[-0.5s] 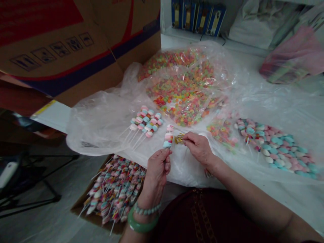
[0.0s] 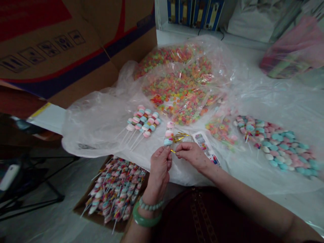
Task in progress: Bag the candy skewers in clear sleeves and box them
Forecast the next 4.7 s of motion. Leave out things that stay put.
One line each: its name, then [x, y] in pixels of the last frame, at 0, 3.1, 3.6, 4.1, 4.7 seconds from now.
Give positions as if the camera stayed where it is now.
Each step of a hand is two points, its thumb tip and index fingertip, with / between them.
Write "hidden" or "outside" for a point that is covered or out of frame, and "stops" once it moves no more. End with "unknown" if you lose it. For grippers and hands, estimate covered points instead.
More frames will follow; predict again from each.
sleeved marshmallow skewer: [169, 135] [207, 138] [238, 123] stops
clear printed sleeve: hidden hidden [203, 151] [208, 151] [162, 154]
left hand: [172, 146]/[169, 153] [183, 153]/[184, 143] [183, 158]/[186, 159] [190, 163]/[193, 163] [168, 153]/[170, 151]
right hand: [178, 154]/[177, 157] [224, 149]/[222, 153] [207, 147]/[210, 147] [216, 145]/[214, 146] [165, 151]/[166, 155]

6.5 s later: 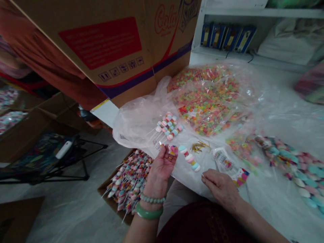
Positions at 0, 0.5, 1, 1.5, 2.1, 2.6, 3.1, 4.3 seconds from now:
clear printed sleeve: [165, 145] [172, 149] [175, 146] [173, 147] [177, 148] [178, 150] [177, 149] [175, 150]
marshmallow candy skewer: [189, 158] [188, 160] [187, 161] [186, 158] [184, 156] [183, 155] [182, 154] [178, 153]
left hand: [165, 147]/[165, 147] [172, 146]/[173, 147] [182, 152]/[182, 149] [182, 153]/[182, 152] [184, 155]/[185, 151] [181, 149]/[185, 150] [180, 149]/[187, 152] [179, 146]/[179, 148]
right hand: [203, 178]/[205, 187] [209, 174]/[207, 179] [201, 181]/[203, 190] [204, 174]/[204, 181] [196, 174]/[200, 183] [195, 170]/[198, 178] [192, 172]/[191, 178] [194, 167]/[194, 173]

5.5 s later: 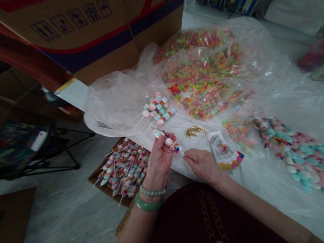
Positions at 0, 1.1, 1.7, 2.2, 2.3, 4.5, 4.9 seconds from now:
clear printed sleeve: [167, 140] [178, 129] [175, 137] [169, 134] [170, 135] [177, 133] [176, 132]
marshmallow candy skewer: [168, 141] [178, 129] [175, 137] [169, 134] [170, 135] [177, 133] [176, 132]
left hand: [163, 136]/[162, 134] [189, 143]/[188, 140] [178, 135]/[179, 133] [186, 142]/[182, 141] [187, 143]/[184, 142] [177, 146]/[175, 151] [176, 146]/[176, 150]
right hand: [185, 156]/[187, 162] [189, 150]/[189, 154] [185, 154]/[188, 162] [193, 155]/[188, 160] [193, 155]/[188, 154] [208, 125]/[206, 127] [205, 134]/[201, 135]

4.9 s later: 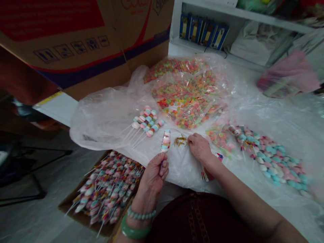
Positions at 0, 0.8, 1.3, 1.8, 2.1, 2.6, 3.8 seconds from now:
clear printed sleeve: [166, 141] [178, 139] [170, 140] [181, 145] [162, 141] [155, 143] [143, 140]
marshmallow candy skewer: [166, 141] [178, 139] [170, 140] [181, 145] [162, 141] [155, 143] [143, 140]
gold twist tie: [185, 140] [186, 151] [187, 161] [184, 158] [187, 161] [190, 157] [157, 163]
left hand: [165, 154]/[165, 159] [178, 154]/[179, 155] [171, 154]/[170, 158] [180, 157]/[180, 159] [165, 152]/[165, 154] [157, 157]/[160, 157] [146, 153]/[148, 157]
right hand: [192, 142]/[188, 144] [180, 150]/[178, 150] [191, 160]/[188, 158] [190, 159]/[185, 156] [191, 160]/[184, 159] [192, 157]/[187, 158] [167, 157]/[163, 158]

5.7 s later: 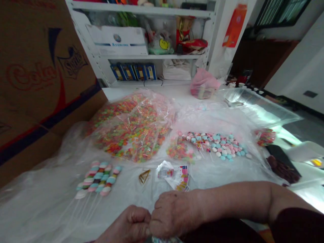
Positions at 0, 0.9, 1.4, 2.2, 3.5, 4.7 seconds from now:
clear printed sleeve: [163, 240] [173, 216] [190, 139] hidden hidden hidden
marshmallow candy skewer: [163, 240] [173, 216] [190, 139] hidden hidden hidden
clear printed sleeve: hidden hidden [173, 179] [168, 178] outside [74, 238]
marshmallow candy skewer: [111, 181] [111, 181] [111, 181] [111, 181] [107, 191] [124, 213]
left hand: [156, 232]/[147, 238] [167, 225]/[173, 211] [141, 206]/[140, 196] [129, 216]/[134, 216] outside [84, 227]/[83, 226]
right hand: [157, 229]/[163, 230] [179, 217]/[181, 223] [190, 150]/[188, 147] [178, 170]/[178, 171] [103, 217]/[108, 215] [150, 214]/[152, 222]

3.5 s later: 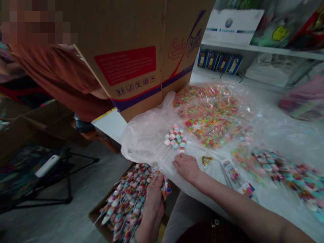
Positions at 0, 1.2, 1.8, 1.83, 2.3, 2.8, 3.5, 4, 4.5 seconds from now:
clear printed sleeve: [160, 180] [179, 164] [202, 163] [202, 163] [213, 161] [214, 161] [210, 163] [210, 162] [202, 162]
marshmallow candy skewer: [182, 146] [207, 174] [208, 175] [208, 175] [208, 169] [209, 167] [203, 164] [201, 162] [196, 162]
left hand: [166, 174]/[167, 173] [175, 160]/[177, 159] [198, 161]/[198, 161] [199, 162]/[199, 161] [211, 163]/[210, 164] [208, 161]/[211, 162] [208, 163]/[203, 161] [216, 169]/[214, 173] [211, 169]/[211, 169]
right hand: [177, 161]/[177, 163] [227, 191]/[226, 199] [223, 189]/[222, 194] [223, 189]/[222, 194] [222, 188]/[219, 192] [221, 184]/[218, 186] [220, 182]/[219, 187] [217, 177]/[210, 174] [212, 180]/[207, 179]

